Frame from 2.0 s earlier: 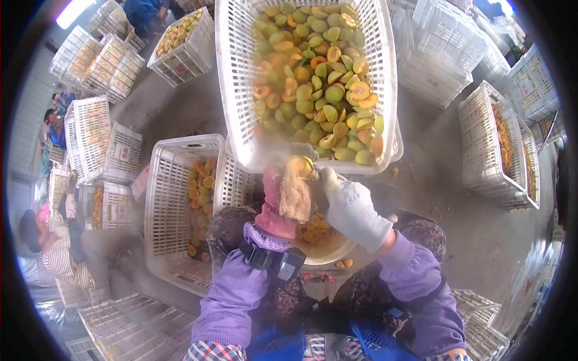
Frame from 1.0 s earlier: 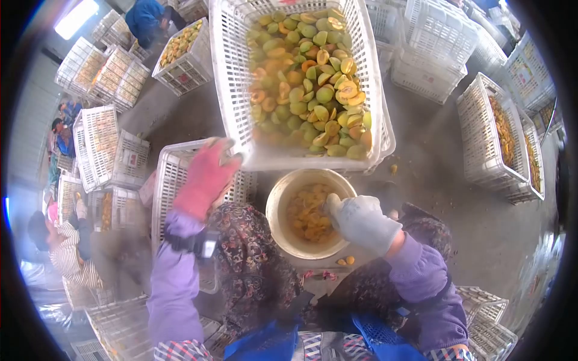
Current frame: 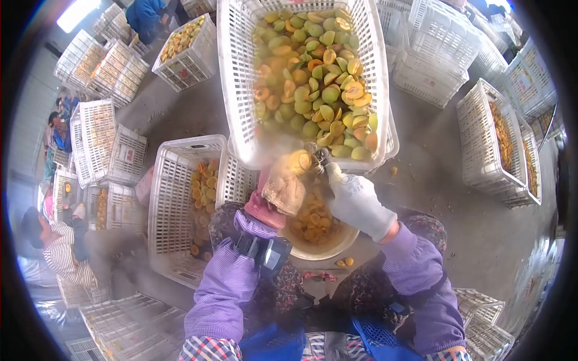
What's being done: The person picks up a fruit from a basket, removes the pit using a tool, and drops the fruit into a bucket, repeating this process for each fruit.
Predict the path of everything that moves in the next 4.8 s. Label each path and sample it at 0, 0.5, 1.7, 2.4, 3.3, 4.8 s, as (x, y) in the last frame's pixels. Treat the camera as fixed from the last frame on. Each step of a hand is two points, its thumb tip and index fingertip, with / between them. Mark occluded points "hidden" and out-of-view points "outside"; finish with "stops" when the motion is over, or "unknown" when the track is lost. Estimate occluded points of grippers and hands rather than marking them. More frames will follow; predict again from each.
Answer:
metal pitting tool: (325, 162) (316, 177) (317, 182) (317, 184) (322, 215) (309, 172)
left hand: (300, 171)/(303, 160) (304, 185)/(301, 158) (290, 150)/(299, 137) (304, 149)/(314, 138) (192, 174)/(186, 160) (297, 174)/(294, 152)
right hand: (328, 193)/(330, 172) (321, 196)/(317, 174) (318, 205)/(315, 194) (317, 208)/(322, 213) (332, 225)/(333, 215) (314, 192)/(318, 175)

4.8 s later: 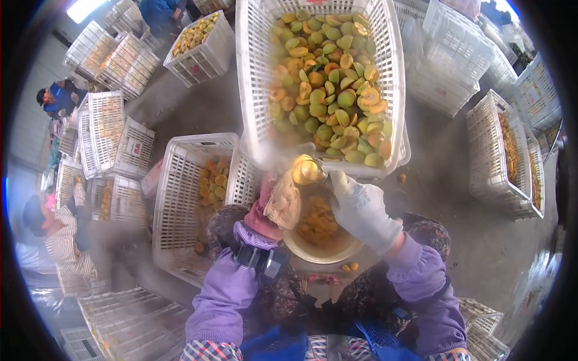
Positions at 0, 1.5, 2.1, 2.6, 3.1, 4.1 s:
metal pitting tool: (325, 177) (331, 172) (329, 167) (345, 157) (339, 159) (322, 185)
peach half: (305, 169) (294, 163) (302, 165) (284, 159) (289, 158) (307, 175)
left hand: (314, 178)/(312, 156) (291, 184)/(290, 161) (300, 193)/(301, 176) (296, 170)/(298, 158) (308, 165)/(304, 155) (314, 170)/(318, 163)
right hand: (330, 197)/(335, 180) (336, 192)/(341, 177) (333, 186)/(338, 173) (344, 174)/(351, 167) (342, 180)/(349, 168) (327, 210)/(329, 181)

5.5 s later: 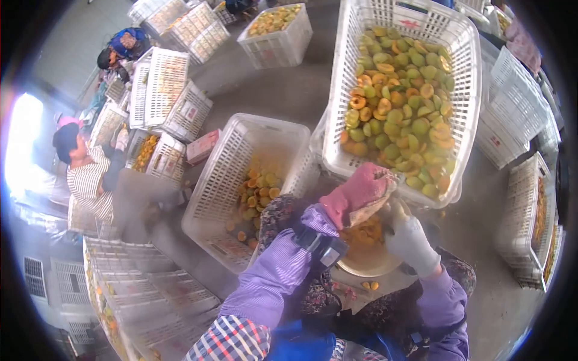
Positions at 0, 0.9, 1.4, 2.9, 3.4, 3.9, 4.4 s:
metal pitting tool: (390, 208) (387, 220) (385, 209) (400, 244) (407, 241) (410, 238) (417, 193)
peach half: hidden hidden (390, 192) (267, 173) hidden hidden hidden
left hand: (392, 179)/(395, 191) (398, 180)/(402, 183) (396, 168)/(401, 182) (270, 170)/(266, 155) (385, 133)/(372, 124) (367, 131)/(365, 112) (400, 180)/(403, 164)
right hand: (389, 232)/(390, 204) (382, 228)/(378, 219) (379, 227)/(384, 212) (409, 256)/(412, 247) (417, 252)/(421, 247) (417, 245)/(424, 242) (420, 214)/(427, 208)

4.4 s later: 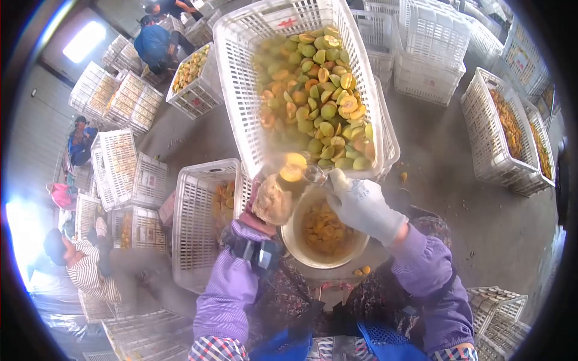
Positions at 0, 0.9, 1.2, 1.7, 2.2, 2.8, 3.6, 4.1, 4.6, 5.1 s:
metal pitting tool: (320, 177) (314, 192) (305, 197) (330, 222) (339, 218) (349, 207) (305, 183) (301, 189) (306, 185) (303, 189)
peach half: (293, 167) (299, 179) (295, 182) (248, 185) hidden hidden hidden hidden hidden hidden
left hand: (295, 174)/(297, 157) (290, 161)/(307, 169) (278, 165)/(297, 175) (236, 167)/(243, 167) (298, 157)/(289, 148) (300, 156)/(290, 147) (286, 184)/(290, 173) (263, 166)/(277, 159) (281, 180)/(288, 173) (280, 170)/(288, 168)
right hand: (331, 194)/(337, 185) (321, 209)/(319, 193) (307, 214)/(310, 204) (341, 234)/(342, 226) (351, 224)/(353, 218) (356, 211)/(359, 205) (316, 204)/(314, 184) (307, 213)/(307, 188) (315, 212)/(312, 184) (310, 212)/(305, 186)

